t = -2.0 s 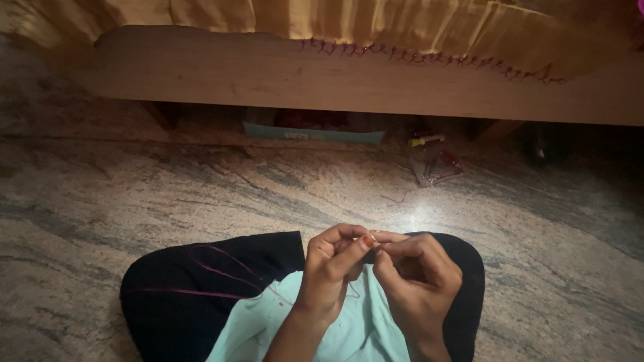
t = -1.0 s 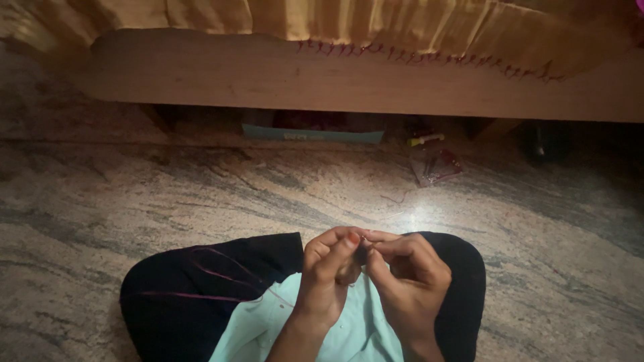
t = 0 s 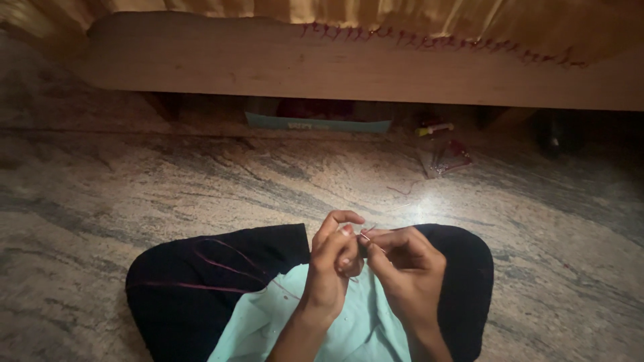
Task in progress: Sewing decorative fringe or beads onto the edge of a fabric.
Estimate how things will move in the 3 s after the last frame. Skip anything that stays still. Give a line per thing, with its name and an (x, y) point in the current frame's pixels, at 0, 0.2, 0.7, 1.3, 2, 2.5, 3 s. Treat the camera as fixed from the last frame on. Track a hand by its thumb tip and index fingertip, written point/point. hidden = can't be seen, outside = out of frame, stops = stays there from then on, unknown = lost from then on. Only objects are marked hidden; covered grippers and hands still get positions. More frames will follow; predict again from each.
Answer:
pink thread: (241, 271) (243, 274) (245, 269) (366, 239) (364, 274) (357, 266) (350, 267)
sewing needle: (365, 237) (370, 244) (386, 251) (472, 243) hidden hidden hidden
left hand: (347, 229)/(360, 225) (362, 233)/(364, 232) (363, 238)/(362, 224) (287, 238)/(288, 236) (216, 284)/(215, 283) (188, 282)/(186, 281) (170, 280)/(167, 279)
right hand: (371, 248)/(372, 243) (369, 252)/(371, 248) (382, 252)/(383, 249) (470, 247)/(473, 245) (520, 283)/(522, 281) (524, 275)/(527, 277) (524, 280)/(528, 282)

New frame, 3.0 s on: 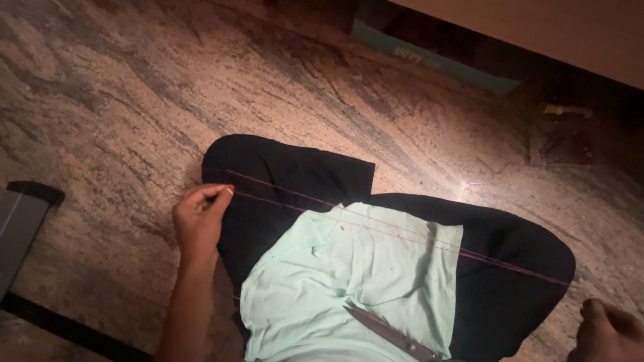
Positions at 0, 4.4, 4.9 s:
left hand: (228, 189)/(225, 188) (218, 177)/(222, 169) (212, 182)/(216, 172)

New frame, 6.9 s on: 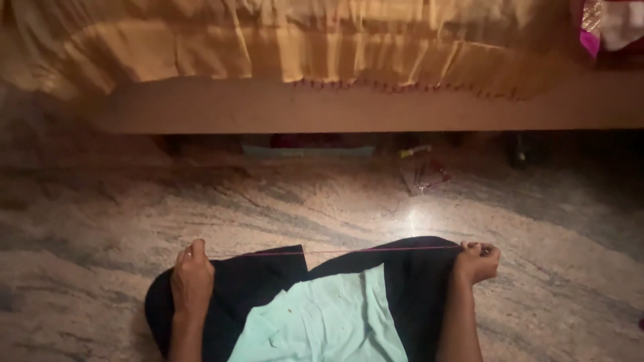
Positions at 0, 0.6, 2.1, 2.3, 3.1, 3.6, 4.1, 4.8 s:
pink thread: (337, 251) (340, 250) (297, 239) (296, 235) (243, 251) (220, 262) (218, 248) (273, 246)
sewing needle: hidden hidden hidden hidden (294, 258) (282, 256) (305, 219) (294, 210)
left hand: (201, 252)/(201, 248) (206, 251)/(206, 249) (194, 281)/(188, 273) (188, 278)/(178, 267) (285, 274)/(287, 265) (273, 257)/(279, 249) (289, 219)/(303, 213) (283, 210)/(296, 205)
right hand: (477, 244)/(480, 246) (471, 239)/(476, 242) (413, 173)/(423, 165) (410, 173)/(425, 162) (296, 270)/(294, 271) (294, 253)/(293, 250) (305, 229)/(303, 220) (298, 224)/(296, 216)

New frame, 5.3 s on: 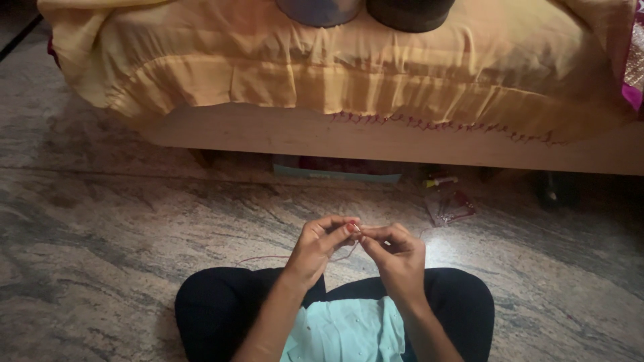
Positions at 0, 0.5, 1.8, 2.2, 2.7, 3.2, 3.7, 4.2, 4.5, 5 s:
pink thread: (340, 257) (341, 261) (332, 251) (335, 264) (338, 262) (326, 258) hidden hidden hidden hidden
sewing needle: (357, 227) (354, 223) (344, 215) (347, 217) (346, 201) (344, 220) hidden hidden hidden hidden
left hand: (349, 228)/(356, 223) (346, 223)/(352, 221) (337, 219)/(340, 215) (344, 217)/(345, 212) (347, 208)/(343, 203) (336, 217)/(339, 214) (311, 135)/(309, 139) (316, 128)/(314, 132) (313, 128)/(312, 133) (312, 124)/(312, 131)
right hand: (363, 241)/(362, 233) (359, 233)/(357, 226) (349, 222)/(347, 219) (351, 221)/(353, 216) (352, 204)/(350, 200) (439, 142)/(439, 142) (429, 158)/(431, 151) (334, 154)/(333, 147) (329, 147)/(330, 143) (326, 142)/(328, 137)

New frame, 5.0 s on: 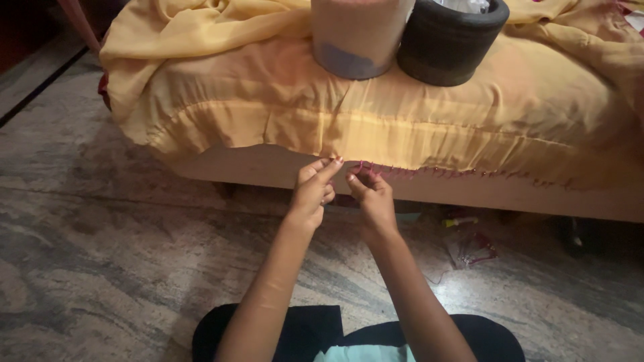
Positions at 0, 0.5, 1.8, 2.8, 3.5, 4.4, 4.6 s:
pink thread: hidden hidden hidden hidden (359, 153) (372, 232) (384, 244)
left hand: (338, 160)/(337, 167) (339, 160)/(337, 168) (342, 162)/(339, 171) (342, 163)/(339, 170) (341, 165)/(339, 171) (346, 190)/(350, 185) (348, 184)/(353, 180)
right hand: (350, 176)/(351, 172) (351, 172)/(352, 169) (353, 177)/(354, 175) (353, 177)/(360, 173) (384, 132)/(381, 133) (396, 259)/(393, 261) (410, 277)/(407, 280)

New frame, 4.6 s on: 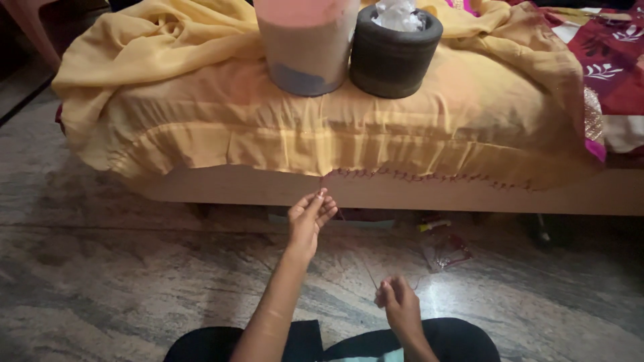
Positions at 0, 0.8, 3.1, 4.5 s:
pink thread: (357, 251) (415, 252) (408, 262) (327, 183)
left hand: (319, 195)/(324, 191) (323, 182)/(327, 178) (319, 181)/(320, 182) (320, 200)/(316, 197)
right hand: (385, 282)/(383, 285) (505, 321)/(508, 324) outside (338, 186)/(335, 179)

